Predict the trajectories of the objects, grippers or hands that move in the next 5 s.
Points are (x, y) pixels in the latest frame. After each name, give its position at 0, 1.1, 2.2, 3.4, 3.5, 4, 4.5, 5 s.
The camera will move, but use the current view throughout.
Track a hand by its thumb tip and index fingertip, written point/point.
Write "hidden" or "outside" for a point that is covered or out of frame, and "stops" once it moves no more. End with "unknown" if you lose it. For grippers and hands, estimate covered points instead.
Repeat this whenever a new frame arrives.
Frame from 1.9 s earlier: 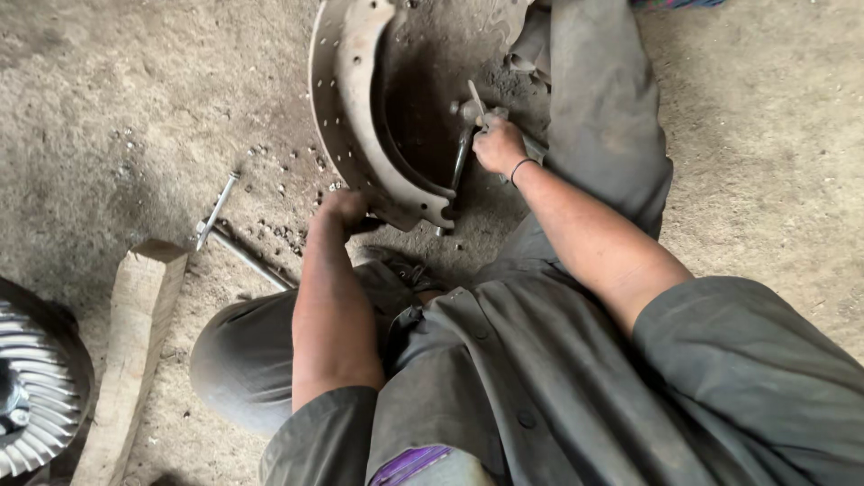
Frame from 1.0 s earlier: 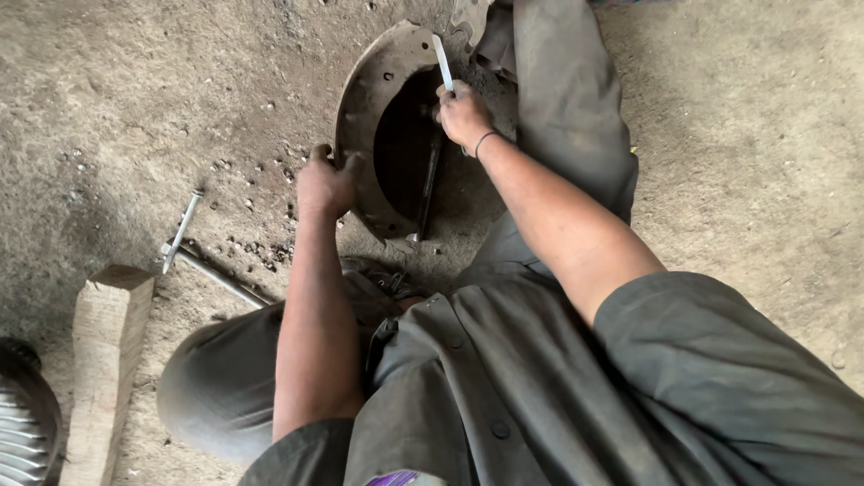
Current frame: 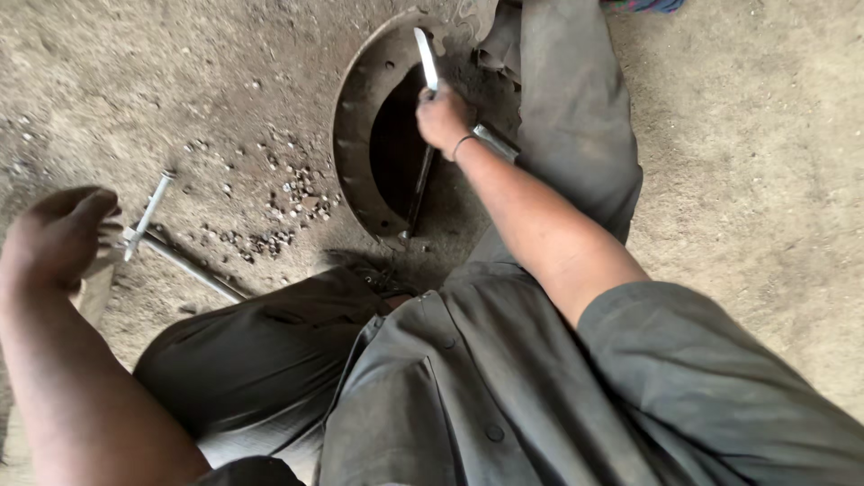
thin flat metal blade: (427, 59) (454, 46) (440, 67) (427, 56) (422, 59) (406, 63) (422, 58) (430, 47)
left hand: (106, 194)/(107, 191) (132, 193)/(125, 193) (124, 193)/(118, 192) (128, 200)/(119, 198) stops
right hand: (417, 96)/(419, 98) (442, 83)/(447, 85) (433, 103)/(438, 104) (422, 95)/(429, 93) (425, 93)/(430, 95) (412, 96)/(421, 93) (426, 86)/(432, 89) (417, 77)/(415, 92)

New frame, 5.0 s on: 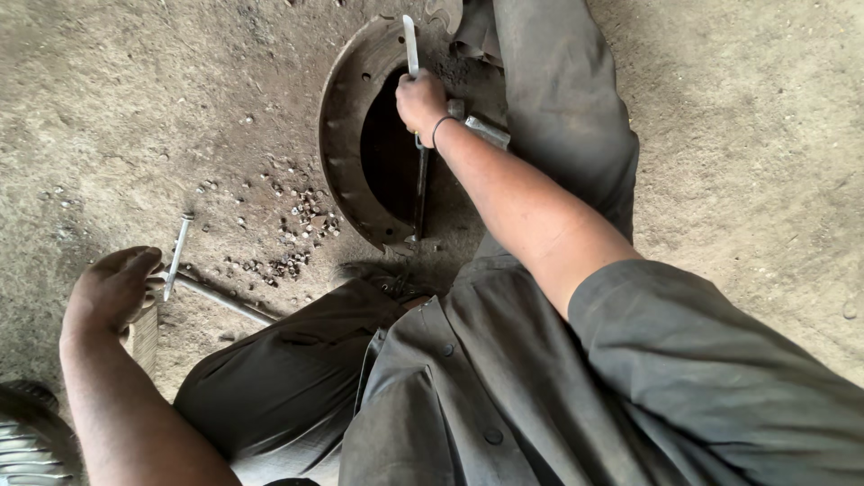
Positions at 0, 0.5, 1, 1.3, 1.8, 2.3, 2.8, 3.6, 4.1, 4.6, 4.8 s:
thin flat metal blade: (410, 45) (418, 53) (419, 55) (412, 79) (413, 57) (419, 87) (428, 48) (389, 127) (379, 155) (386, 126) (382, 158)
left hand: (158, 255)/(152, 254) (155, 255)/(149, 254) (158, 254)/(152, 254) (162, 254)/(157, 253) (159, 254)/(154, 253) (164, 256)/(158, 252) (168, 257)/(163, 254) (178, 243)/(166, 238) (161, 233)/(142, 205) (221, 233)/(202, 219) (222, 231)/(202, 219)
right hand: (403, 77)/(405, 93) (414, 89)/(421, 92) (424, 87)/(432, 88) (433, 112)/(437, 98) (435, 111)/(435, 93) (435, 114)/(436, 104) (434, 87)/(439, 77) (410, 155)/(405, 139) (399, 164)/(406, 162) (401, 142)/(413, 146) (410, 170)/(415, 163)

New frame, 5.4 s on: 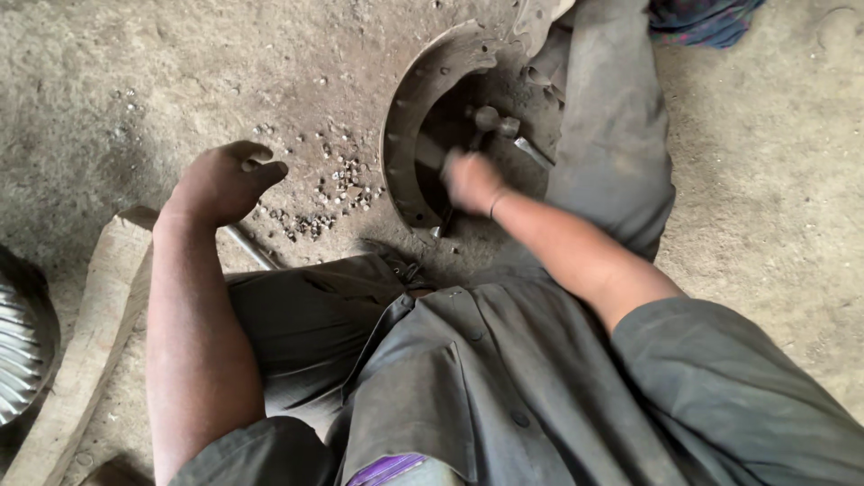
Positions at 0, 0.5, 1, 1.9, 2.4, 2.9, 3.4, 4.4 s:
thin flat metal blade: (431, 154) (459, 107) (437, 141) (442, 137) (444, 135) (429, 167) (433, 123) (423, 148)
left hand: (285, 170)/(264, 154) (287, 170)/(270, 155) (291, 165)/(272, 150) (322, 162)/(307, 166) (289, 173)/(271, 162) (281, 167)/(261, 150) (283, 160)/(260, 142) (289, 156)/(270, 137)
right hand: (453, 176)/(455, 170) (456, 143)/(466, 143) (458, 145)/(465, 145) (468, 155)/(463, 145) (462, 140)/(460, 148) (442, 163)/(452, 170) (445, 147)/(454, 156) (441, 161)/(452, 169)

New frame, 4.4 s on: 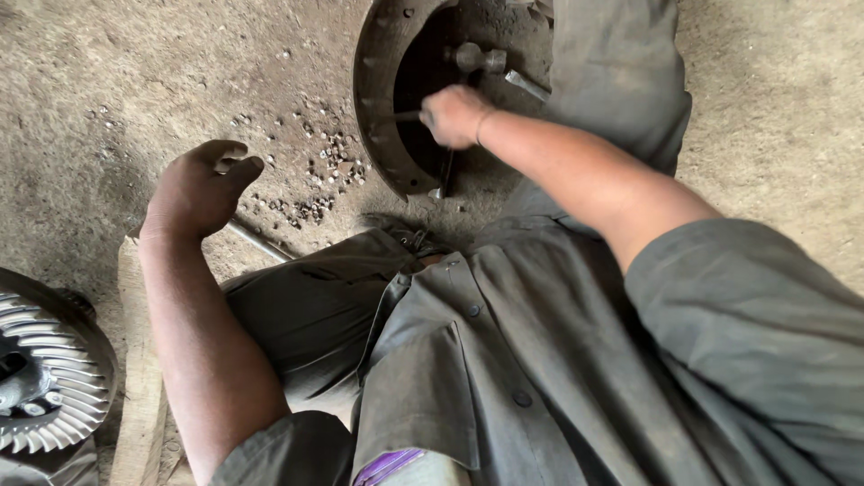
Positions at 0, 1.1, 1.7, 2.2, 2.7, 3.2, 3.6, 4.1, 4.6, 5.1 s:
thin flat metal blade: (404, 117) (424, 140) (420, 92) (438, 161) (447, 165) (425, 152) (433, 167) (439, 174) (447, 178) (443, 154)
right hand: (425, 127)/(439, 131) (446, 131)/(456, 133) (450, 114)/(457, 115) (453, 148)/(457, 145) (467, 154)/(474, 152) (446, 152)/(457, 151) (454, 166)/(464, 164) (455, 169)/(464, 164) (464, 165)/(471, 164) (469, 143)/(475, 141)

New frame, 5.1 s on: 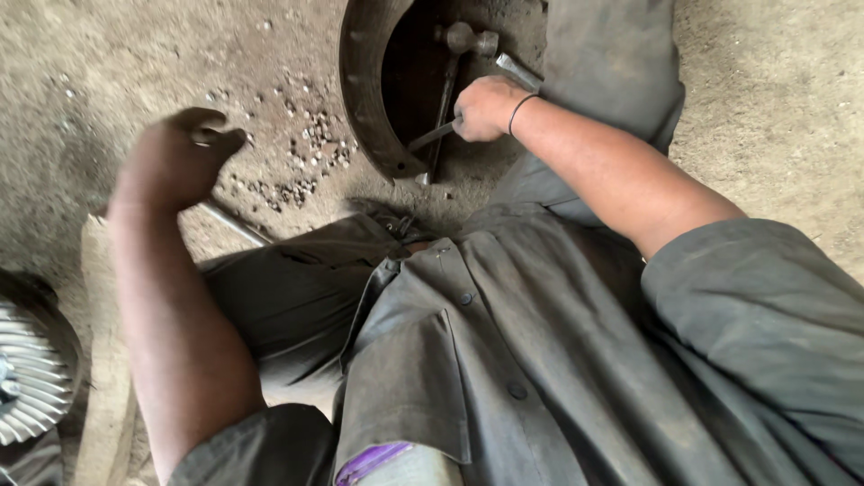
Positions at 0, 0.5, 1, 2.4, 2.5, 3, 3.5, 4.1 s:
thin flat metal blade: (432, 136) (430, 65) (427, 17) (419, 35) outside (418, 86) (415, 29) (411, 50)
left hand: (254, 139)/(231, 120) (348, 59)/(333, 71) (329, 51)/(335, 71) (333, 51)/(334, 70) stops
right hand: (459, 126)/(465, 125) (462, 80)/(470, 82) (452, 46)/(461, 44) (451, 60)/(459, 59) (458, 46)/(466, 49) (449, 91)/(457, 83) (447, 72)/(455, 72) (436, 73)/(440, 73)

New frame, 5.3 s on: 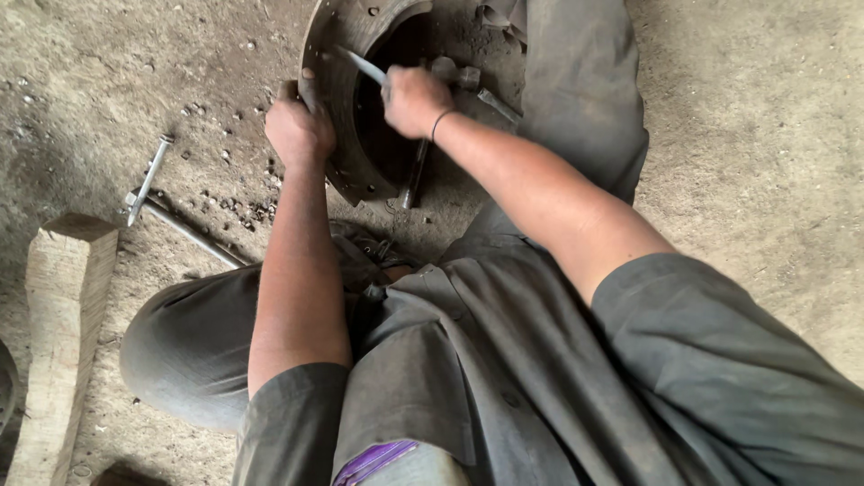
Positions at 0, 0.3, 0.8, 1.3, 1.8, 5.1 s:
thin flat metal blade: (365, 66) (375, 35) (357, 62) (371, 43) (395, 14) hidden
left hand: (305, 70)/(304, 92) (306, 72)/(305, 93) (304, 71)/(305, 94) (305, 73)/(304, 95) (304, 74)/(301, 94) (325, 91)/(301, 91)
right hand: (383, 99)/(389, 97) (388, 79)/(395, 81) (382, 92)/(389, 91) (392, 83)/(399, 83) (398, 55)/(404, 58) unknown

